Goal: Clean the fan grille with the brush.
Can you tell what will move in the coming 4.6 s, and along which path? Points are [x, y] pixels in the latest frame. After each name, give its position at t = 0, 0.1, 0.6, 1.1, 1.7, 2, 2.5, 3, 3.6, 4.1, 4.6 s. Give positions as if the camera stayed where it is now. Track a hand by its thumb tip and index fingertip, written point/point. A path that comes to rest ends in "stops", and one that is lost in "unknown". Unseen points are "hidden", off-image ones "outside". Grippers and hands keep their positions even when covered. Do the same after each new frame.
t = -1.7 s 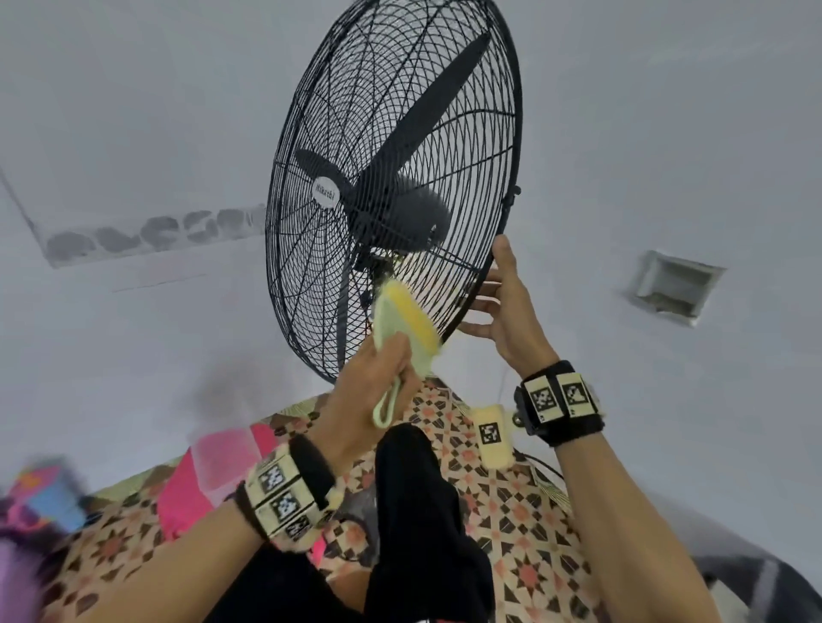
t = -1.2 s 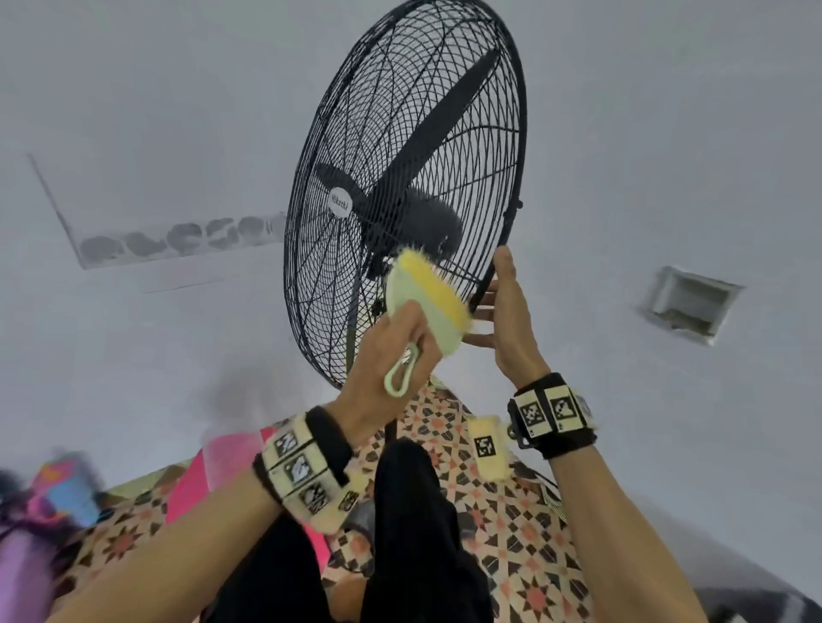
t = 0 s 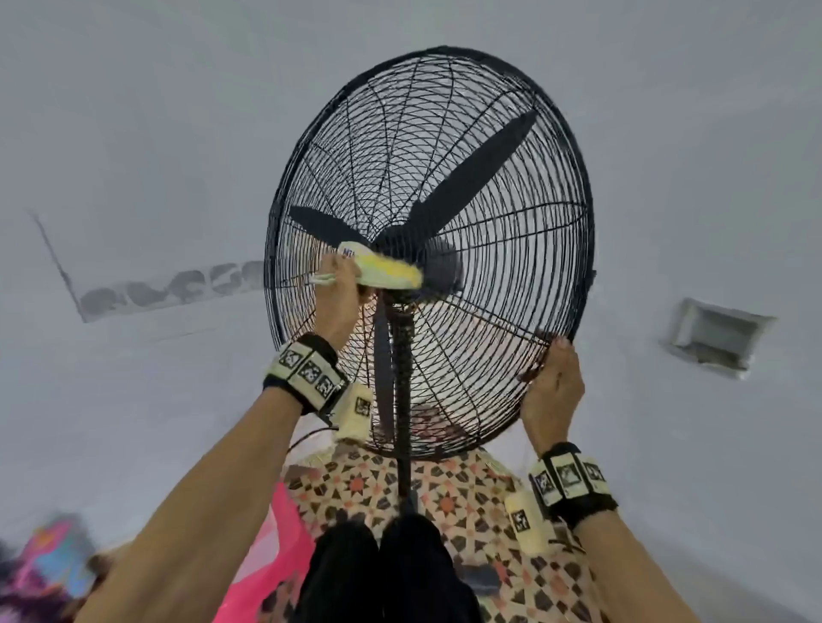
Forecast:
green scrub brush with yellow bristles: [379, 271] [392, 284] [374, 266] [436, 307] [398, 280] [411, 300] [436, 304] [441, 311] [501, 339] [446, 313] [453, 300]
left hand: [353, 268]/[361, 271] [366, 274]/[374, 279] [351, 263]/[357, 265] [401, 284]/[407, 297] [371, 271]/[383, 282] [379, 283]/[391, 297] [407, 287]/[411, 307] [425, 300]/[424, 317] [479, 327]/[464, 345] [432, 304]/[421, 317] [431, 284]/[429, 302]
right hand: [571, 343]/[541, 348] [571, 344]/[546, 344] [564, 230]/[555, 257] [569, 234]/[556, 265] [562, 236]/[549, 271] [563, 240]/[551, 269] [563, 236]/[550, 273] [563, 237]/[553, 281] [561, 236]/[550, 275] [564, 241]/[552, 274] [552, 243]/[570, 256]

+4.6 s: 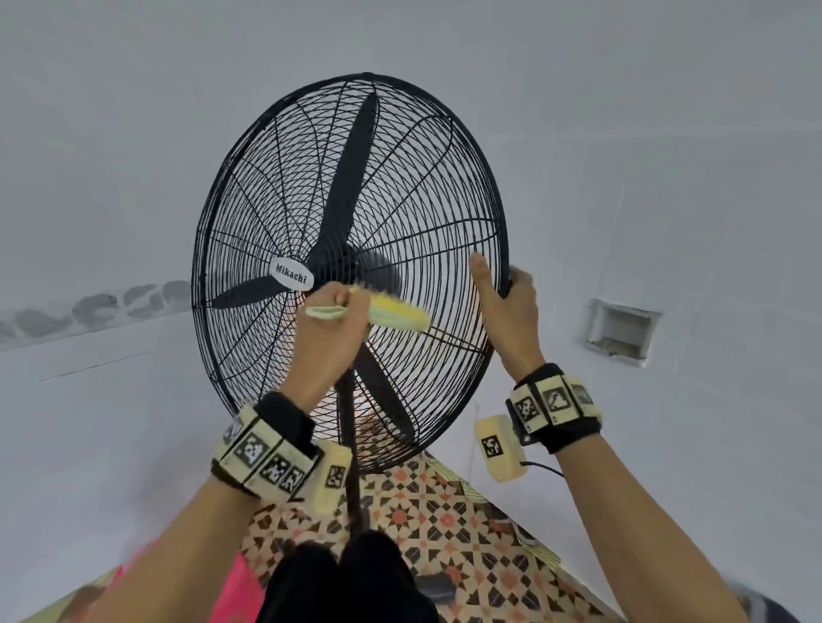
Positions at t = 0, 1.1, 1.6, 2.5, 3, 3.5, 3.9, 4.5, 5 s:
green scrub brush with yellow bristles: [385, 312] [461, 345] [495, 349] [504, 283] [350, 265] [332, 275] [333, 264] [347, 270] [357, 278]
left hand: [363, 297]/[363, 315] [458, 395]/[403, 320] [460, 392]/[411, 320] [458, 387]/[405, 314] [328, 270]/[333, 252] [299, 289]/[314, 270] [305, 286]/[318, 266] [310, 281]/[326, 257] [323, 296]/[348, 275]
right hand: [471, 255]/[490, 266] [501, 366]/[495, 349] [532, 370]/[527, 351] [518, 308]/[516, 298] [436, 264]/[461, 218] [459, 237]/[494, 227] [461, 238]/[493, 231] [465, 241]/[495, 234] [464, 243]/[495, 238]

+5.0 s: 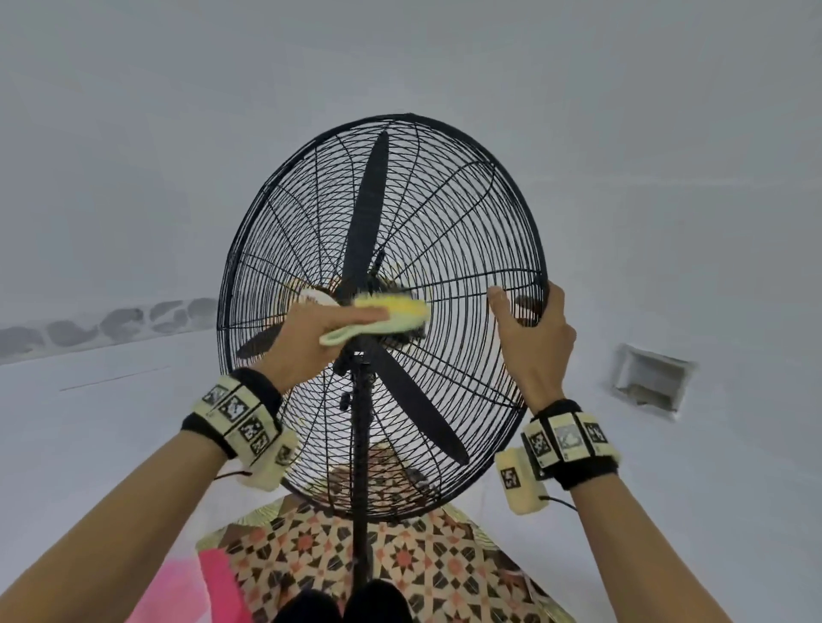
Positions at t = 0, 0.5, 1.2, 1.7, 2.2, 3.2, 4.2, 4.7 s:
green scrub brush with yellow bristles: [388, 316] [402, 337] [404, 331] [418, 336] [419, 285] [445, 354] [483, 262] [490, 280]
left hand: [352, 333]/[379, 313] [368, 338]/[393, 320] [373, 341]/[393, 320] [385, 327]/[401, 308] [385, 297]/[400, 275] [406, 337]/[431, 326] [442, 275]/[468, 252] [440, 296]/[475, 277]
right hand: [502, 289]/[532, 284] [504, 287]/[535, 286] [517, 285]/[536, 287] [542, 297]/[535, 294] [531, 293]/[524, 295] [550, 303]/[524, 310] [539, 300]/[493, 311] [542, 307]/[493, 317]

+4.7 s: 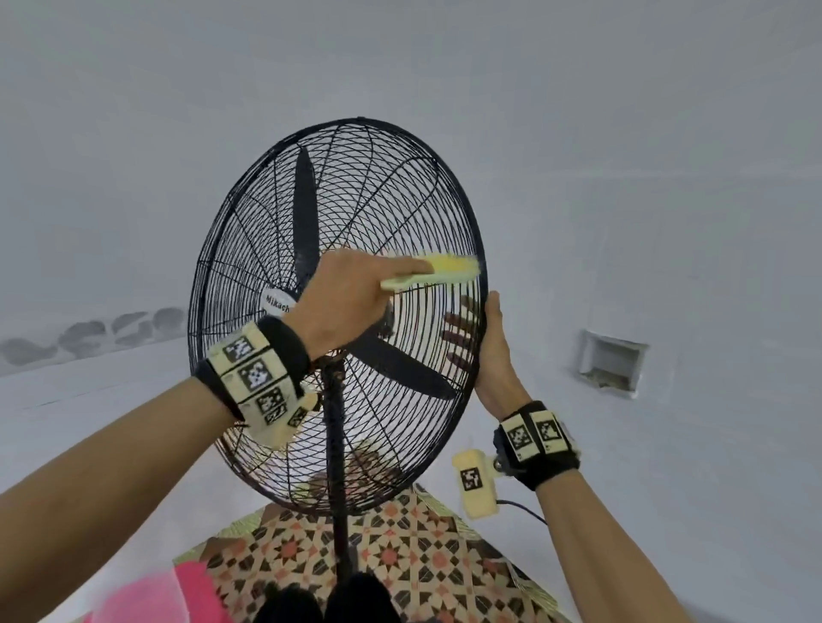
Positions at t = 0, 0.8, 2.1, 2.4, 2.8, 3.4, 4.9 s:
green scrub brush with yellow bristles: [439, 271] [468, 281] [511, 281] [489, 316] [476, 255] [451, 240] [389, 273]
left hand: [394, 289]/[425, 269] [424, 278]/[450, 272] [466, 277]/[489, 274] [469, 294]/[472, 293] [457, 238]/[460, 239] [429, 238]/[438, 226] [358, 280]/[363, 259]
right hand: [492, 295]/[450, 308] [497, 310]/[452, 316] [475, 322]/[453, 327] [475, 322]/[451, 329] [447, 296]/[479, 286] [439, 301]/[481, 284] [464, 302]/[493, 289]

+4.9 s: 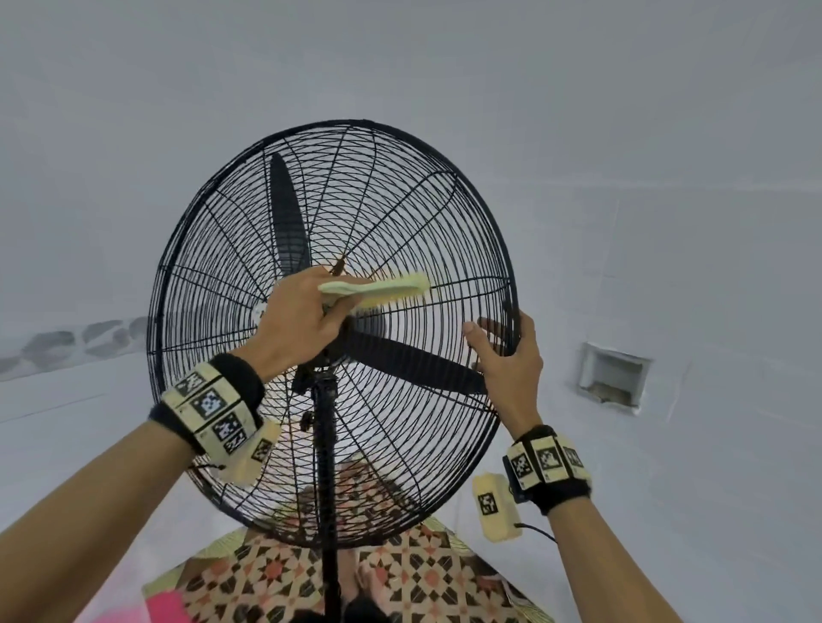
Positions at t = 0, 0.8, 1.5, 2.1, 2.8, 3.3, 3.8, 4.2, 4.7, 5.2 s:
green scrub brush with yellow bristles: [387, 289] [351, 296] [314, 313] [299, 312] [293, 303] [314, 295] [318, 297] [345, 293] [337, 280] [371, 292]
left hand: [352, 297]/[358, 272] [320, 304]/[322, 284] [280, 319]/[285, 300] [267, 325]/[270, 305] [262, 312]/[260, 305] [285, 309]/[279, 296] [292, 307]/[284, 297] [313, 296]/[307, 284] [310, 292]/[305, 280] [339, 290]/[333, 286]
right hand: [470, 322]/[500, 307] [471, 322]/[497, 307] [474, 325]/[499, 311] [475, 332]/[497, 314] [467, 287]/[505, 273] [455, 247]/[494, 247] [458, 249]/[495, 251] [466, 254]/[495, 255] stops

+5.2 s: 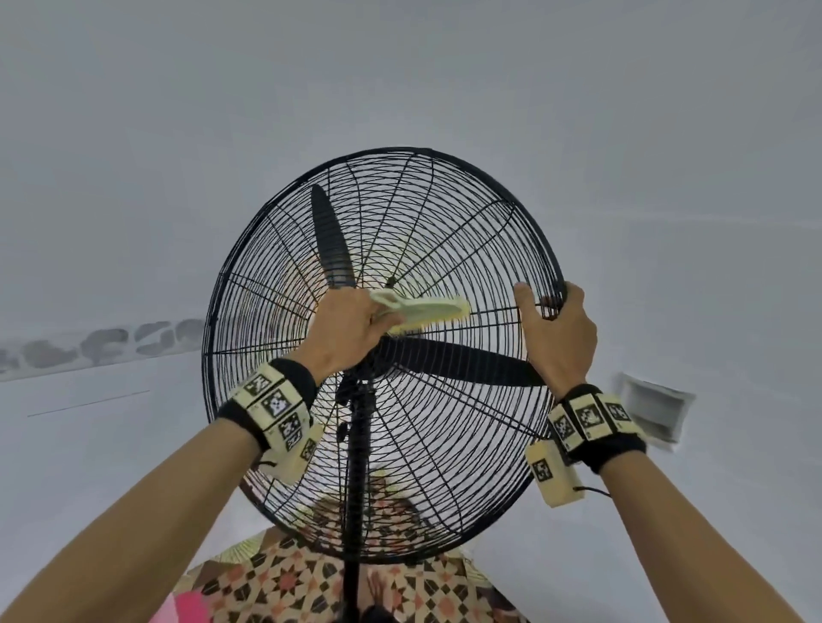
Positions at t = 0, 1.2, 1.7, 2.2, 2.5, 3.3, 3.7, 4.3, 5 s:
green scrub brush with yellow bristles: [425, 311] [449, 308] [438, 265] [439, 240] [437, 233] [459, 219] [464, 217] [499, 283] [510, 233]
left hand: [396, 307]/[388, 303] [426, 305]/[416, 297] [413, 263]/[404, 261] [426, 252]/[414, 254] [424, 240]/[408, 240] [443, 229]/[428, 235] [444, 226]/[434, 228] [477, 266]/[465, 261] [482, 245]/[481, 252]
right hand: [524, 284]/[551, 286] [525, 284]/[552, 287] [523, 285]/[548, 289] [522, 286]/[545, 290] [524, 286]/[543, 289] [552, 292]/[552, 291] [560, 298]/[553, 294] [561, 298]/[553, 297] [565, 305]/[552, 294]

